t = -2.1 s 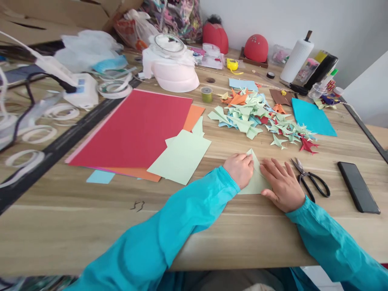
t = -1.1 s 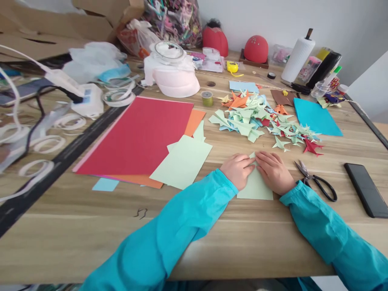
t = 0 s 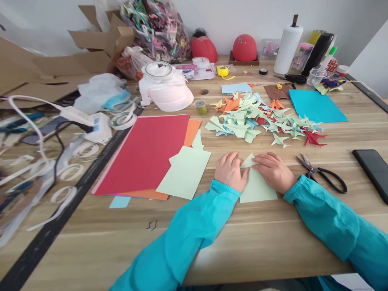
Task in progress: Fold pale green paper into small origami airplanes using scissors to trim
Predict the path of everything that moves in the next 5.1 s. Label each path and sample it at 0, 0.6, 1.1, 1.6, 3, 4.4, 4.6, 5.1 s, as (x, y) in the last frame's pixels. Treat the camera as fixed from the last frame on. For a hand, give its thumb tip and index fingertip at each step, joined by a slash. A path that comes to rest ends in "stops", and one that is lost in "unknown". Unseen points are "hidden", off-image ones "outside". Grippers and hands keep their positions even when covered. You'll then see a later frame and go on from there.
left hand: (247, 167)/(242, 166) (255, 170)/(256, 167) (252, 167)/(256, 163) (252, 169)/(256, 165) (252, 170)/(256, 165) (252, 169)/(255, 166) (252, 169)/(254, 166) (251, 174)/(253, 171)
right hand: (259, 168)/(252, 169) (258, 167)/(251, 168) (259, 167)/(252, 155) stops

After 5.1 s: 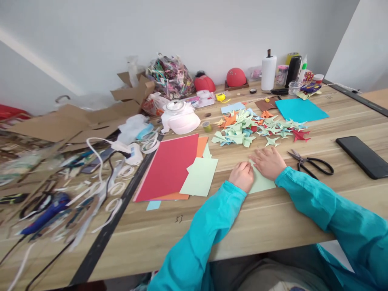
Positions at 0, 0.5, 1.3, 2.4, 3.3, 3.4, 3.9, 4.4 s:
folded pale green paper airplane: (259, 179) (258, 177) (256, 179) (258, 178) (255, 178) (255, 179) (253, 172) (250, 166)
left hand: (251, 170)/(253, 169) (246, 189)/(252, 185) (248, 167)/(246, 164) (255, 158)/(251, 165) (254, 160)/(248, 167) (253, 161)/(249, 168) (248, 161)/(247, 167) (237, 159)/(234, 165)
right hand: (254, 163)/(250, 155) (254, 164)/(250, 155) (254, 164)/(250, 154) (249, 154)/(260, 159) (252, 150)/(263, 159) (252, 150)/(264, 159) (256, 145)/(261, 154) (260, 140)/(263, 148)

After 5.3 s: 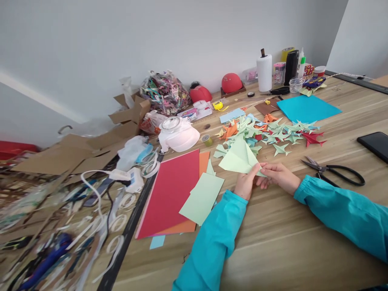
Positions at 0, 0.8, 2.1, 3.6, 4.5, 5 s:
folded pale green paper airplane: (241, 159) (235, 159) (238, 161) (265, 202) (266, 199) (269, 204)
left hand: (260, 164)/(264, 162) (253, 161)/(258, 164) (260, 169)/(258, 165) (268, 177)/(270, 181) (260, 168)/(256, 181) (262, 169)/(258, 181)

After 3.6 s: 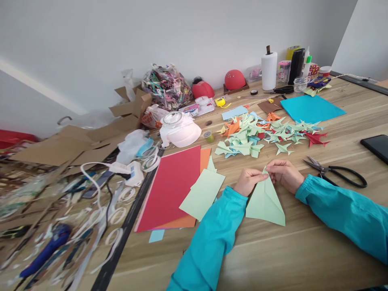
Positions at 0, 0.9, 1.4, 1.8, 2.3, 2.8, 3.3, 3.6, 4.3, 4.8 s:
folded pale green paper airplane: (266, 200) (268, 197) (270, 203) (273, 206) (272, 208) (264, 194) (274, 201) (273, 199) (260, 185) (251, 182)
left hand: (270, 176)/(271, 180) (262, 166)/(258, 179) (265, 168)/(260, 180) (265, 168)/(260, 179) (267, 168)/(262, 179) (252, 159)/(247, 171) (266, 168)/(262, 177) (260, 163)/(253, 175) (244, 156)/(238, 169) (237, 153)/(233, 165)
right hand: (266, 169)/(267, 171) (262, 174)/(266, 174) (262, 172)/(266, 176) (262, 173)/(266, 176) (262, 175)/(272, 183) (267, 177)/(274, 183) (264, 174)/(272, 180) (265, 175)/(271, 181) (267, 175)/(272, 180) (271, 171)/(274, 180)

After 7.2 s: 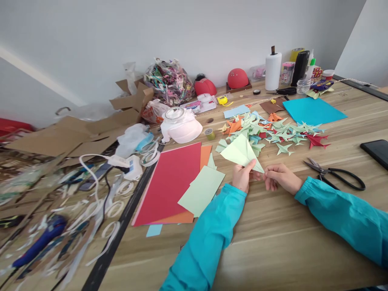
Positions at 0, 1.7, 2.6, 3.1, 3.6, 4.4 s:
folded pale green paper airplane: (242, 154) (253, 161) (257, 156) (262, 150) (256, 154) (262, 158)
right hand: (264, 176)/(265, 180) (267, 170)/(262, 159) (261, 175)/(260, 161) (271, 162)/(267, 162) (269, 164)/(267, 154) (266, 168)/(263, 163)

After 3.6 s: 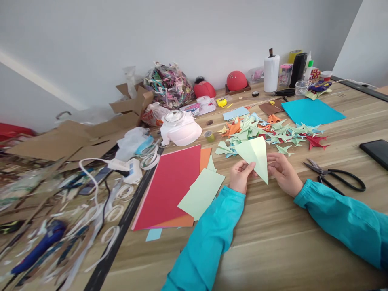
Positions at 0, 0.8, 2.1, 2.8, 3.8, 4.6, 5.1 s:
left hand: (256, 163)/(255, 164) (259, 168)/(261, 162) (262, 163)/(262, 166) (263, 165)/(259, 168) stops
right hand: (268, 166)/(267, 156) (266, 170)/(262, 164) (266, 163)/(268, 167) (266, 163)/(270, 166) (267, 164)/(270, 161) (267, 164)/(273, 163) (266, 167)/(274, 161)

